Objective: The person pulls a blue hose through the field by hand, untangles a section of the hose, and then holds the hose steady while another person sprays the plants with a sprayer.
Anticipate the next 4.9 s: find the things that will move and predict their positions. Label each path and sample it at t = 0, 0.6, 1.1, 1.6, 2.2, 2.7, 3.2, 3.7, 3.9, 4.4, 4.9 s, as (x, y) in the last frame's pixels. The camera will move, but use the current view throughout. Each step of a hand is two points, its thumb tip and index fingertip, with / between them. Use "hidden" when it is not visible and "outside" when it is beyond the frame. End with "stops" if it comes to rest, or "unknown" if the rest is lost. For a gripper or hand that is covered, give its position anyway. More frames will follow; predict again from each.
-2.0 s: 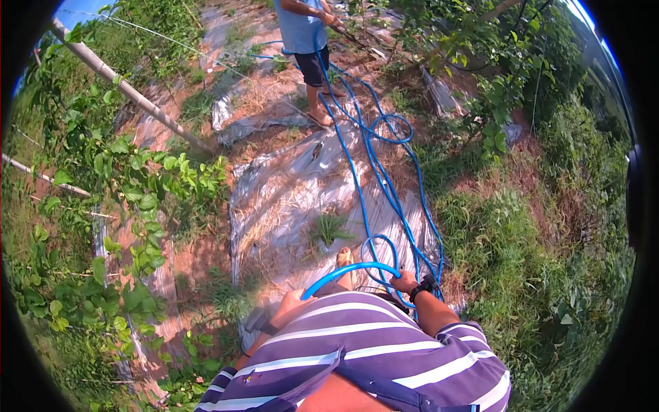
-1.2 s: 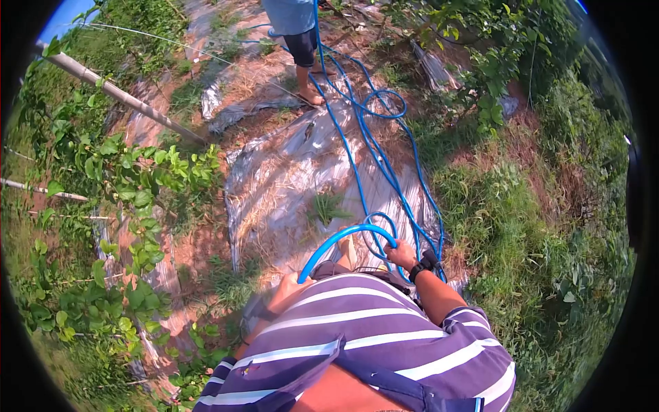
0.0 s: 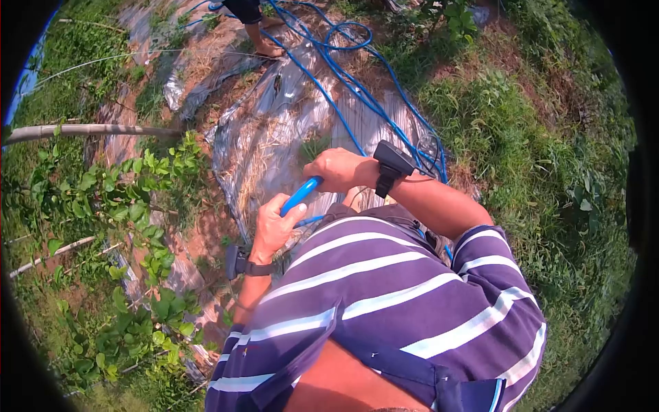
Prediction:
blue hose: (301, 194) (299, 202) (303, 114) (314, 140) (324, 138) (332, 147) (314, 118) (281, 59) (276, 47) (285, 14) (277, 29)
left hand: (304, 207)/(297, 209) (239, 246)/(234, 246) (277, 234)/(273, 240) (284, 229)/(281, 236) (293, 226)/(288, 233) (292, 221)/(287, 228) (265, 185)/(262, 192) (251, 146)/(251, 156) (250, 115)/(251, 125) (258, 60)/(256, 70) (243, 72)/(242, 85)
right hand: (320, 188)/(318, 181) (380, 165)/(383, 158) (381, 129)/(390, 137) (389, 169)/(395, 174) (398, 168)/(403, 172) (407, 170)/(412, 171) (405, 127)/(411, 131) (362, 54)/(371, 58) (352, 39)/(359, 42) (352, 12)/(359, 15) (346, 36)/(353, 38)

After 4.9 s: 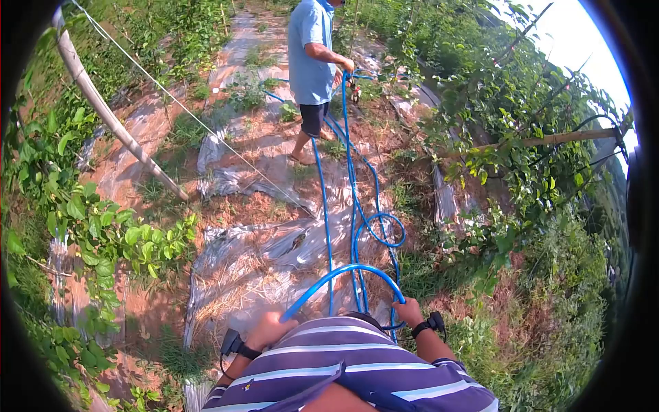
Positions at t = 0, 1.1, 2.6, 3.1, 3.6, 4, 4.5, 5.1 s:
blue hose: (348, 268) (339, 286) stops
right hand: (394, 304)/(397, 305) (380, 328)/(382, 331) (373, 325)/(375, 326) stops

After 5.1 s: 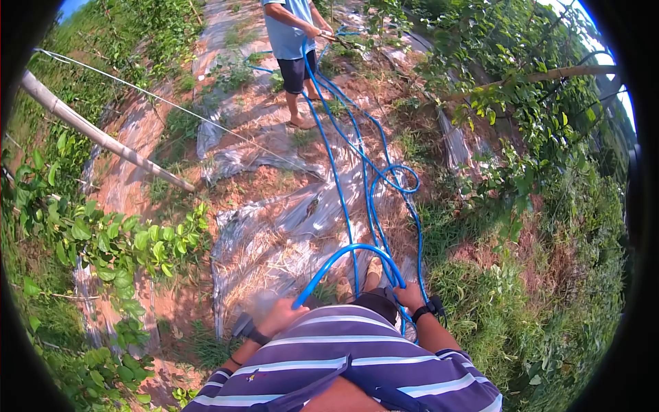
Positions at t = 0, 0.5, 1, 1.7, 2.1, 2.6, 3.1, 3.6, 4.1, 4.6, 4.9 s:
left hand: (308, 309)/(300, 313) (307, 309)/(299, 312) (308, 307)/(300, 309) (312, 306)/(303, 311) (310, 306)/(302, 311) (309, 307)/(300, 313) (310, 306)/(301, 312) (309, 304)/(302, 311) (309, 306)/(301, 311) (312, 304)/(305, 308) (319, 295)/(310, 300)
right hand: (397, 288)/(399, 290) (397, 291)/(399, 293) (401, 290)/(403, 291) (398, 297)/(401, 299) (397, 292)/(399, 294) (396, 289)/(398, 291) (397, 290)/(399, 291) (395, 288)/(397, 289) (393, 289)/(397, 290) (399, 291)/(401, 292) (409, 293)/(413, 295)

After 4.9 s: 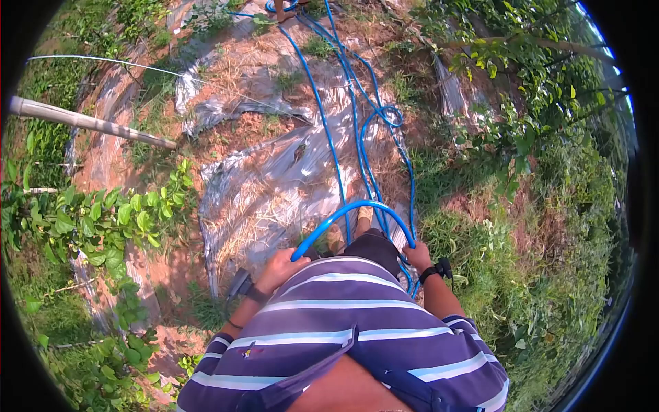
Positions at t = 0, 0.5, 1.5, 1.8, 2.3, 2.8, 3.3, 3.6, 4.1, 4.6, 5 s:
blue hose: (355, 205) (382, 150) (329, 98) outside outside (329, 18) outside outside (370, 31) (355, 24) (336, 21)
left hand: (310, 259)/(301, 263) (329, 205)/(320, 213) (275, 73)/(270, 77) (275, 38)/(271, 42) (282, 17)/(281, 22) outside/(305, 0) outside outside outside outside outside
right hand: (404, 248)/(407, 251) (447, 172)/(449, 174) (402, 106)/(407, 107) outside outside (381, 38)/(383, 42) outside outside (402, 31)/(405, 32) (386, 26)/(389, 28) (373, 16)/(376, 15)

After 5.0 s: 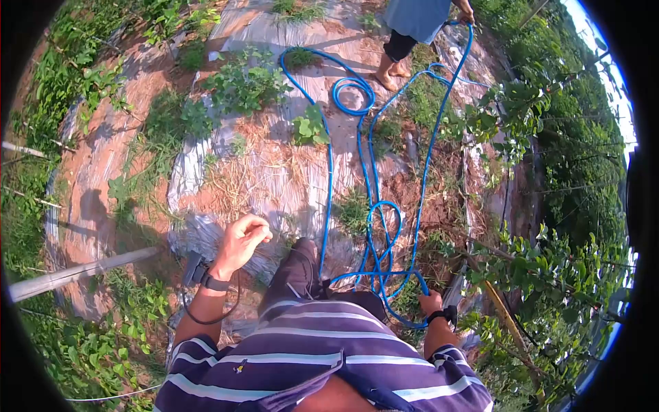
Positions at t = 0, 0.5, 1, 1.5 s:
blue hose: (383, 257) (385, 233) (392, 205) (383, 184)
left hand: (266, 227)/(267, 227) (222, 183)/(225, 185) (274, 103)/(274, 107) (259, 74)/(260, 78)
right hand: (421, 296)/(425, 297) (398, 272)/(398, 273) (386, 232)/(389, 235) (394, 204)/(395, 212)

